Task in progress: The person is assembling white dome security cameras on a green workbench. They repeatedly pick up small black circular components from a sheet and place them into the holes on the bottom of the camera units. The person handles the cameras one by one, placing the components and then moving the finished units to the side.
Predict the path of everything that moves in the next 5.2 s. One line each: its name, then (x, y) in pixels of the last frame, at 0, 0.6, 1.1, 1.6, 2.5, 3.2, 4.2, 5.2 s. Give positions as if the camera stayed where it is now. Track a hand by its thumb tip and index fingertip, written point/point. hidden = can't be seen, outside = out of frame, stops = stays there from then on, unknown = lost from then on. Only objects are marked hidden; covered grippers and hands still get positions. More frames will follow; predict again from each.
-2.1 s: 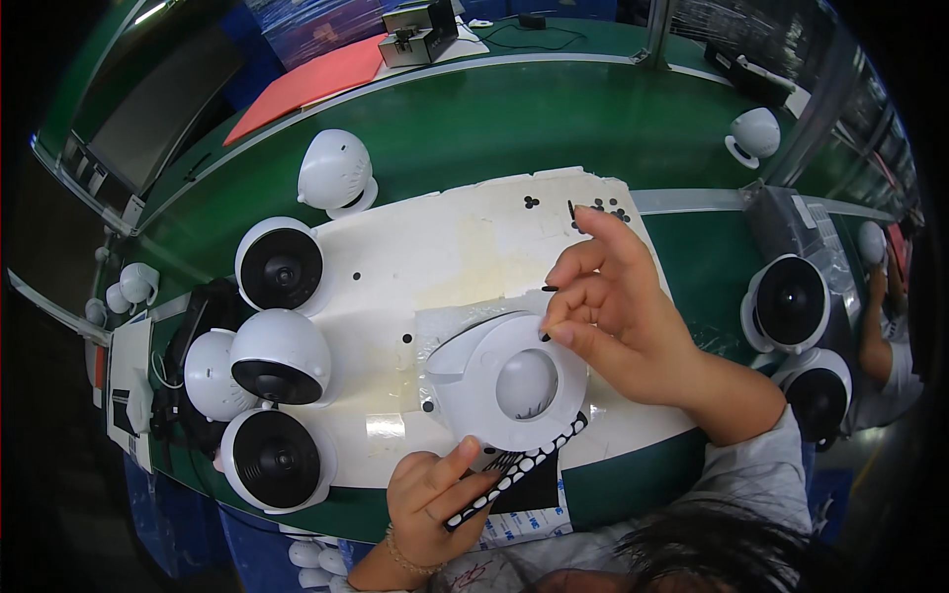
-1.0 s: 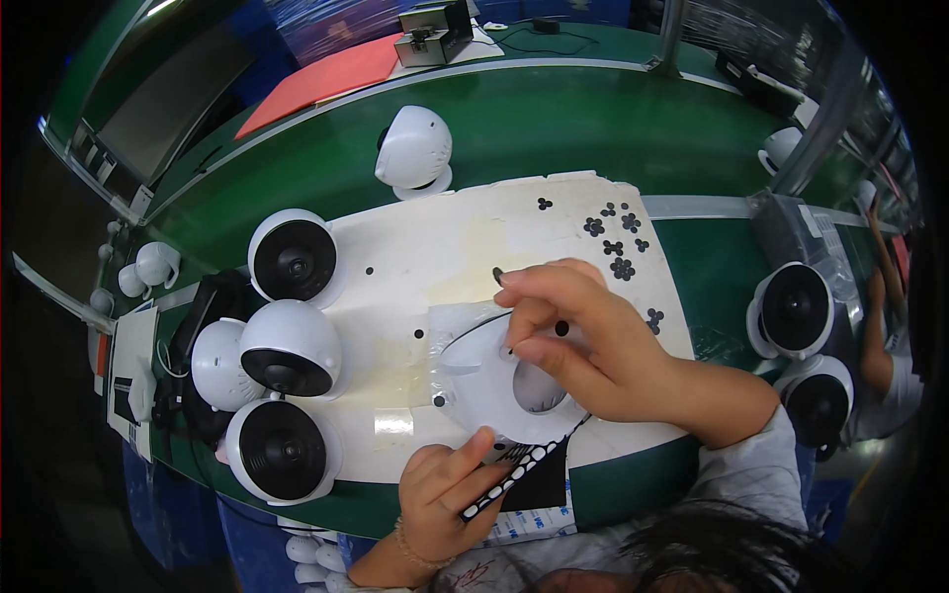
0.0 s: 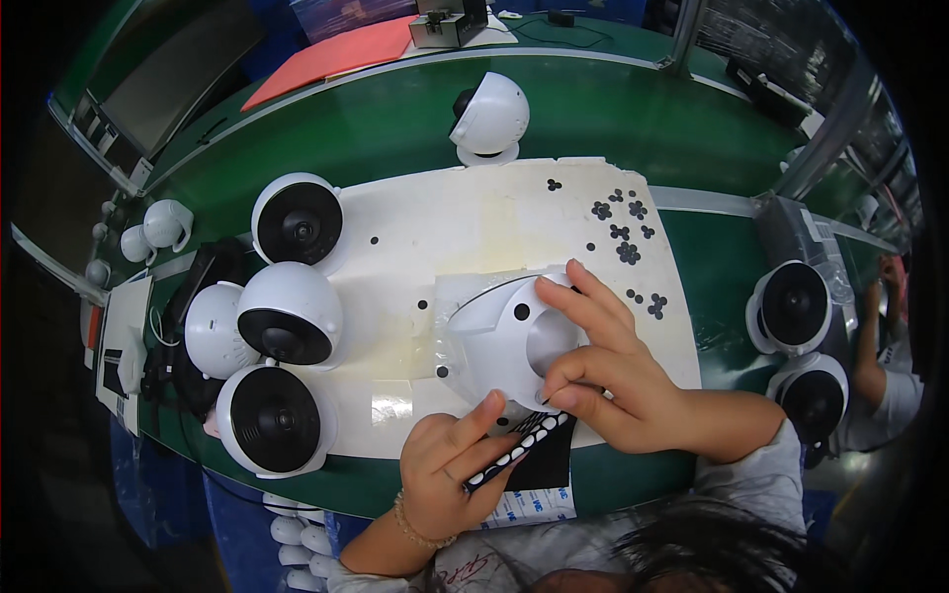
white dome security camera: (515, 339) (515, 339) (515, 339) (515, 339) (538, 340) (544, 113) (765, 134) (765, 134)
sheet of black adhesive pads: (526, 455) (529, 455) (525, 464) (539, 450) (534, 450) (535, 450) (530, 457) (526, 487)
right hand: (559, 398)/(559, 396) (560, 410)/(555, 390) (569, 438)/(560, 436) (597, 373)/(591, 362) (587, 369)/(564, 330) (547, 165)/(557, 154) (568, 393)/(565, 354) (522, 508)/(511, 500)

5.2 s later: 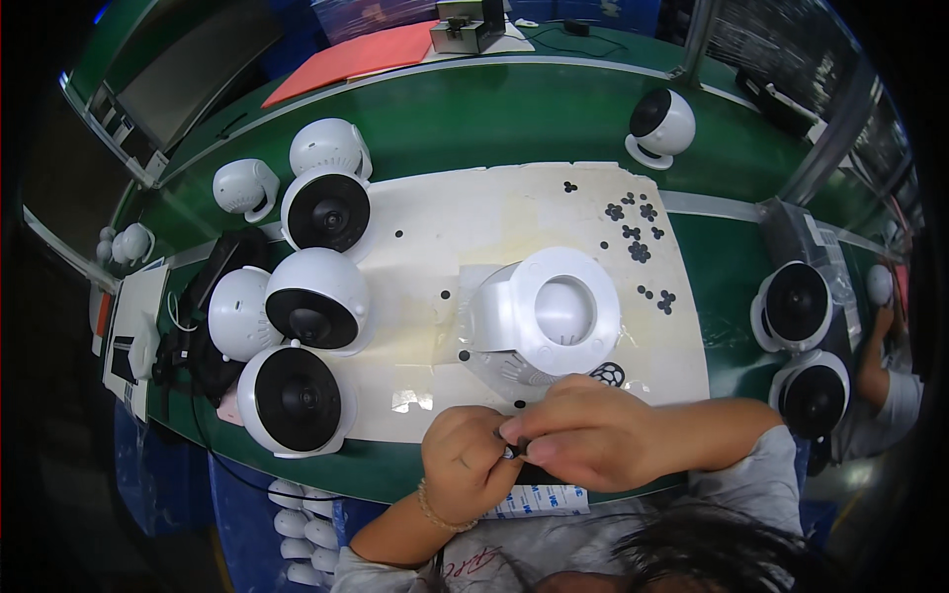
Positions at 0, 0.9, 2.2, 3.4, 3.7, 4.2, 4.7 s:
sheet of black adhesive pads: (541, 467) (562, 426) (560, 426) (559, 433) (558, 435) (555, 442) (553, 445)
right hand: (540, 483)/(533, 468) (606, 295)/(611, 203) (602, 297)/(628, 202) (557, 307)/(574, 213) (560, 320)/(559, 257) (568, 379)/(567, 377) (575, 395)/(571, 368)

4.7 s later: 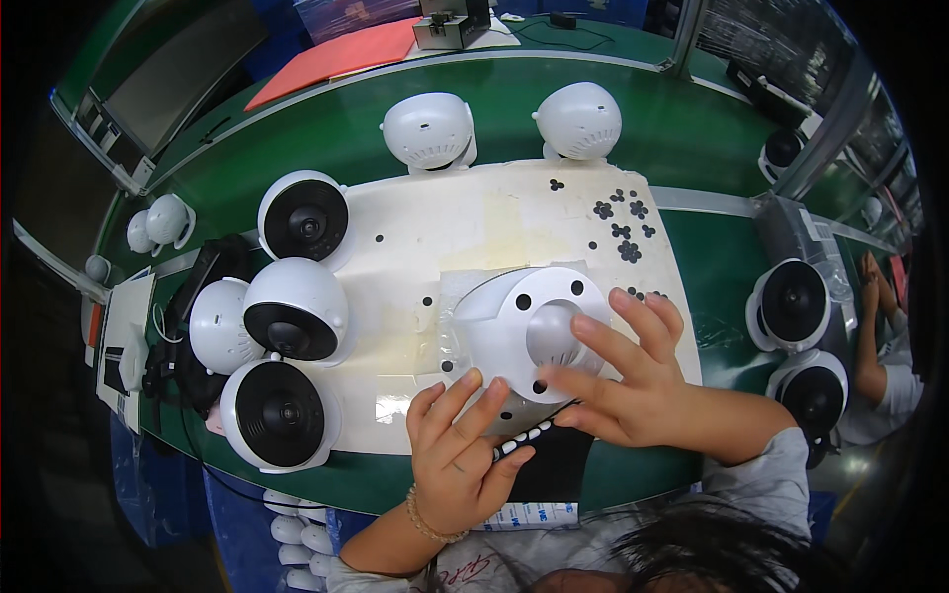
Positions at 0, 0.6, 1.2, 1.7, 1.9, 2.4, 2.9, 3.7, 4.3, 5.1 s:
white dome security camera: (528, 332) (528, 332) (528, 332) (528, 332) (528, 332) (528, 332) (528, 332) (546, 219) (773, 138) (773, 138)
white dome security camera: (578, 122) (578, 122) (578, 122) (578, 122) (578, 122) (737, 214) (772, 224) stops
white dome security camera: (430, 130) (430, 130) (430, 130) (430, 130) (430, 130) (430, 130) (634, 107) (724, 236) stops
white dome security camera: (169, 219) (169, 219) (169, 219) (169, 219) (169, 219) (169, 219) (169, 219) (169, 219) (169, 219) (239, 127)
sheet of black adhesive pads: (544, 458) (547, 455) (554, 445) (550, 439) (554, 441) (552, 442) (555, 440) (550, 447) (554, 471) (426, 485)
left hand: (529, 447)/(495, 448) (526, 447)/(495, 439) (525, 446)/(496, 433) (520, 442)/(490, 432) (518, 442)/(489, 432) (521, 455)/(499, 442) (521, 448)/(498, 440) (521, 458)/(502, 445) (514, 496)/(537, 460) (413, 508)/(416, 481)
right hand: (566, 406)/(562, 380) (564, 437)/(568, 422) (595, 373)/(592, 363) (620, 269)/(648, 211) (647, 147)/(681, 97) (725, 211)/(743, 169) (623, 140)/(642, 78) (583, 175)/(569, 168) (529, 160)/(532, 150) (386, 131)/(374, 45)

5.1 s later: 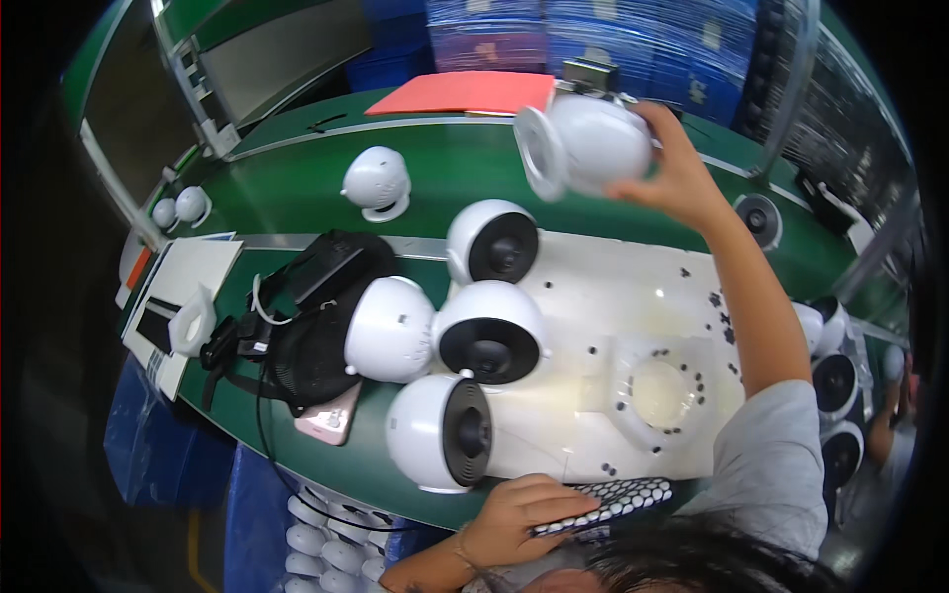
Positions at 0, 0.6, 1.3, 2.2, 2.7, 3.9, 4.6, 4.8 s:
white dome security camera: (586, 147) (704, 395) stops
sheet of black adhesive pads: (605, 506) (716, 513) (688, 480) (684, 486) (683, 485) (686, 475) (685, 483) (684, 483)
left hand: (578, 529)/(604, 500) (695, 523)/(715, 497) (672, 475)/(668, 455) (675, 477)/(659, 471) (669, 484)/(672, 467) (657, 489)/(679, 466) stops
right hand: (623, 198)/(629, 119) (686, 439)/(704, 344) (749, 440)/(762, 392) (753, 455)/(757, 448) (750, 461)/(762, 441) (749, 379)/(772, 345) (720, 387)/(740, 331) (720, 390)/(729, 353)

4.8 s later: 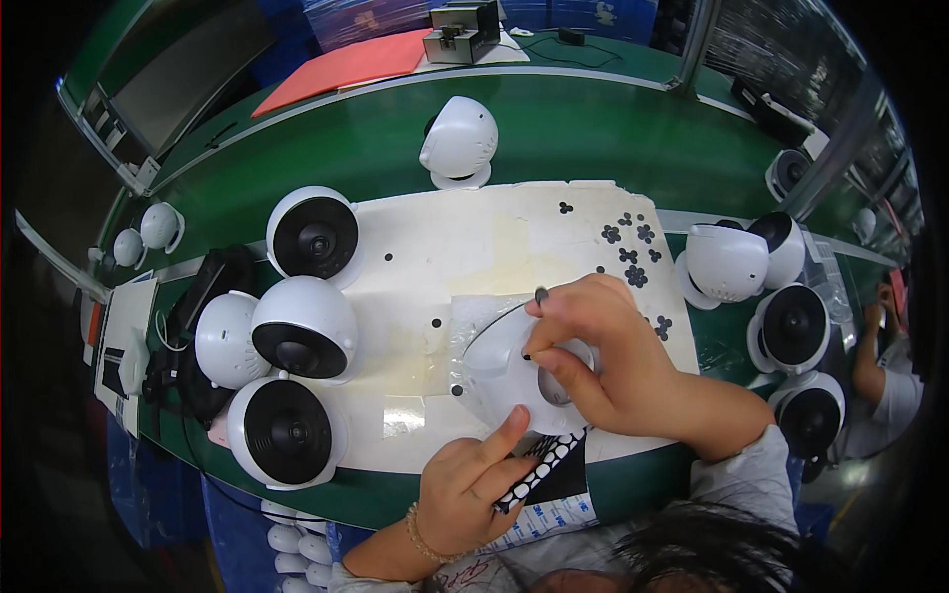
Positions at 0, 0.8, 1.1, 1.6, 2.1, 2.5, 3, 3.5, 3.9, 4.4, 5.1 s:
white dome security camera: (526, 374) (526, 374) (526, 374) (526, 374) (526, 374) (551, 363) (541, 122) (740, 158) stops
white dome security camera: (460, 141) (460, 141) (460, 141) (460, 141) (460, 141) (460, 141) (460, 141) (653, 151) (556, 374) (551, 359) (551, 359)
sheet of black adhesive pads: (544, 474) (541, 473) (545, 471) (546, 468) (552, 466) (549, 466) (568, 472) (568, 467) (551, 476) (540, 490) (538, 502)
left hand: (517, 480)/(527, 457) (531, 467)/(525, 457) (531, 468)/(526, 456) (527, 469)/(517, 457) (526, 468)/(516, 456) (527, 471)/(516, 461) (536, 493)/(537, 473) (536, 491)/(556, 456) (527, 481)/(524, 458) (521, 479)/(509, 458) (532, 478)/(519, 467)
right hand: (550, 364)/(527, 321) (566, 425)/(566, 414) (581, 438)/(575, 412) (608, 416)/(605, 404) (607, 399)/(611, 382) (594, 383)/(577, 348) (533, 178)/(536, 169) (619, 168)/(629, 153) (572, 305)/(555, 274) (551, 474)/(543, 450) (560, 491)/(534, 488)

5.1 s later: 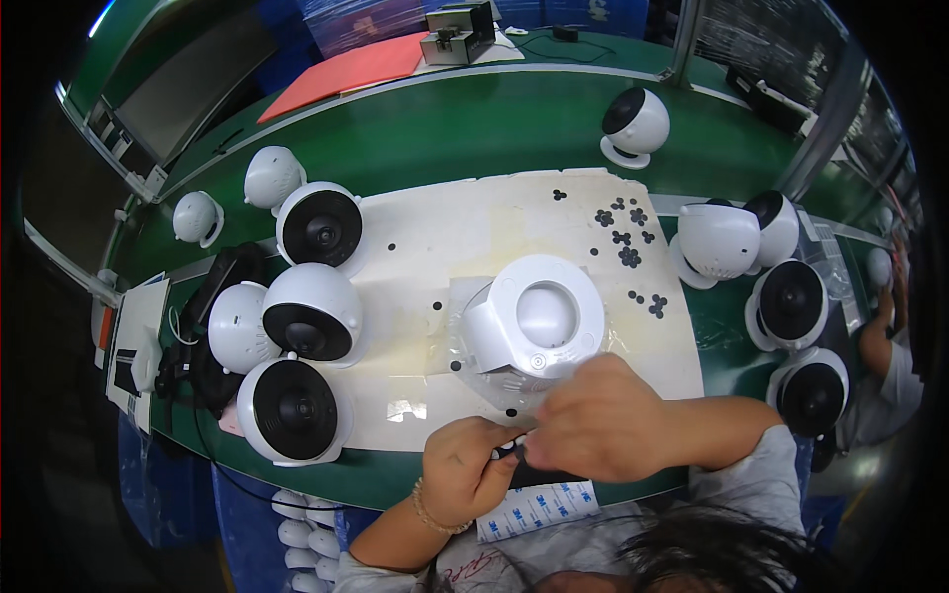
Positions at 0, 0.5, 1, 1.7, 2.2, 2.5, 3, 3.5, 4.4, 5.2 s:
sheet of black adhesive pads: (537, 474) (540, 465) (550, 432) (566, 432) (563, 441) (564, 444) (561, 448) (561, 447) (557, 451) (562, 440)
right hand: (557, 460)/(530, 454) (549, 455)/(533, 447) (567, 479)/(552, 489) (596, 296)/(572, 224) (582, 315)/(563, 266) (547, 332)/(521, 278) (572, 364)/(555, 343) (572, 392)/(574, 387) (577, 434)/(574, 415) (604, 371)/(603, 356)

